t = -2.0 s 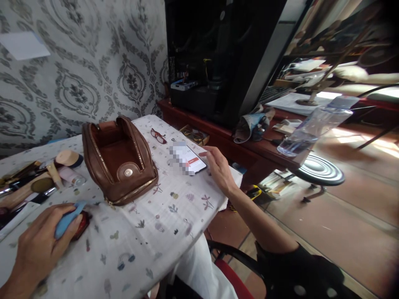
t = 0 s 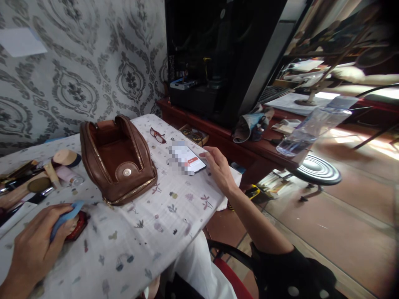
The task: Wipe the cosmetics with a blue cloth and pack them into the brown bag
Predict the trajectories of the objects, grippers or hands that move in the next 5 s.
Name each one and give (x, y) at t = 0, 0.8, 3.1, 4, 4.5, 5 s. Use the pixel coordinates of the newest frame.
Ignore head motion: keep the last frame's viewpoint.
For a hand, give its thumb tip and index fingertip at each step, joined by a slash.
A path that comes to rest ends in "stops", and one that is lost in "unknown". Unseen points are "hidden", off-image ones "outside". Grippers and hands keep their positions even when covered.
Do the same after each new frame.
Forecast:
blue cloth: (65, 219) (63, 221) hidden (46, 225) stops
red cosmetic jar with gold lid: (77, 225) (76, 226) (60, 223) (64, 227) (66, 224) (63, 222)
right hand: (206, 151)/(202, 149) (199, 166)/(192, 165) (43, 251)/(61, 212) (53, 252)/(51, 201) (50, 248)/(50, 202) (53, 248)/(60, 192)

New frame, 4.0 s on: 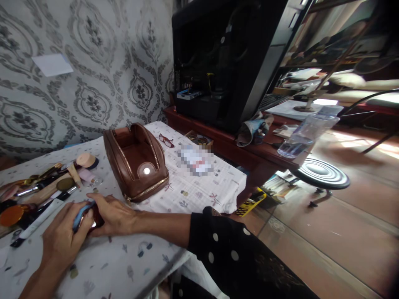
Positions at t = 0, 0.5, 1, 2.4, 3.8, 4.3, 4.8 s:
blue cloth: (81, 215) (80, 213) (79, 216) (58, 239) (65, 231) (69, 228) (74, 224)
left hand: (90, 212)/(91, 206) (88, 207)/(89, 208) (92, 218)/(93, 198) (57, 211)/(76, 223) (76, 210)/(76, 214) (86, 220)/(91, 200) (91, 218)/(92, 199)
right hand: (85, 240)/(83, 196) (83, 237)/(82, 197) (85, 236)/(89, 189) (87, 235)/(90, 190) (88, 231)/(92, 187) (87, 233)/(91, 188) (88, 234)/(87, 191)

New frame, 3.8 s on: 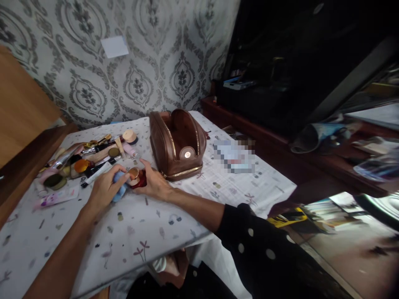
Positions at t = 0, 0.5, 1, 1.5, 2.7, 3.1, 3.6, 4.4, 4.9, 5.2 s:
blue cloth: (119, 186) (122, 184) (125, 182) (126, 180) (121, 182) stops
left hand: (128, 173)/(125, 176) (134, 182)/(136, 169) (137, 182)/(136, 167) (138, 182)/(136, 165) (135, 182)/(133, 168) (134, 184)/(134, 165) (134, 185)/(133, 166) (134, 184)/(134, 171) stops

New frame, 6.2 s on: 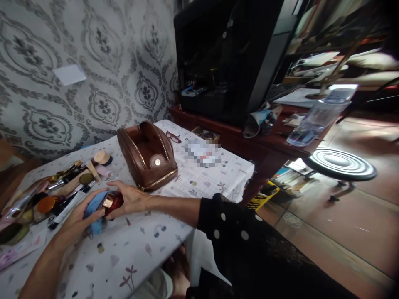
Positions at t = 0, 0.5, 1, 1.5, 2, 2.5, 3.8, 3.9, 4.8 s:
blue cloth: (95, 209) (96, 212) (96, 211) (94, 207) (84, 211) (100, 203) (100, 199) (100, 198) (94, 206)
left hand: (106, 207)/(111, 188) (107, 208)/(112, 191) (106, 204)/(112, 190) (105, 201)/(108, 191) (85, 193)/(90, 196) (110, 198)/(112, 191) (118, 202)/(104, 183) (118, 202)/(105, 183) (106, 198)/(102, 186)
right hand: (106, 227)/(103, 182) (104, 227)/(104, 185) (103, 219)/(106, 186) (103, 210)/(108, 187) (102, 209)/(109, 187) (104, 219)/(108, 187) (104, 201)/(107, 192) (105, 197)/(107, 192) (110, 187)/(110, 191)

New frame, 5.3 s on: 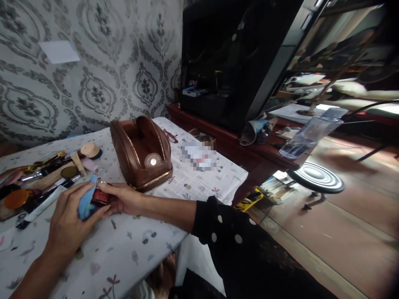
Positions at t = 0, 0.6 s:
blue cloth: (87, 201) (82, 193)
red cosmetic jar with gold lid: (102, 194) (95, 189)
left hand: (107, 201)/(92, 178) (98, 199)/(83, 177)
right hand: (98, 185)/(95, 193) (99, 189)/(106, 181)

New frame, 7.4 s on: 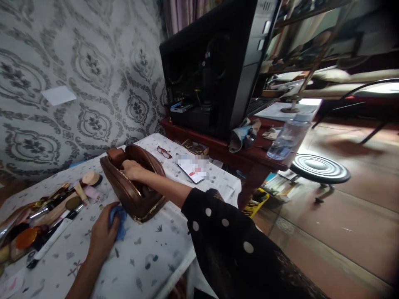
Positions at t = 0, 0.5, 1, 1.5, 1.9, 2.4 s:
blue cloth: (118, 219) (118, 219) (105, 225) (90, 233) (101, 230) (66, 236)
right hand: (118, 174)/(121, 175) (141, 196)/(135, 192) (101, 251)/(88, 248) (86, 221)/(79, 218) (100, 211)/(96, 210) (101, 213)/(97, 211)

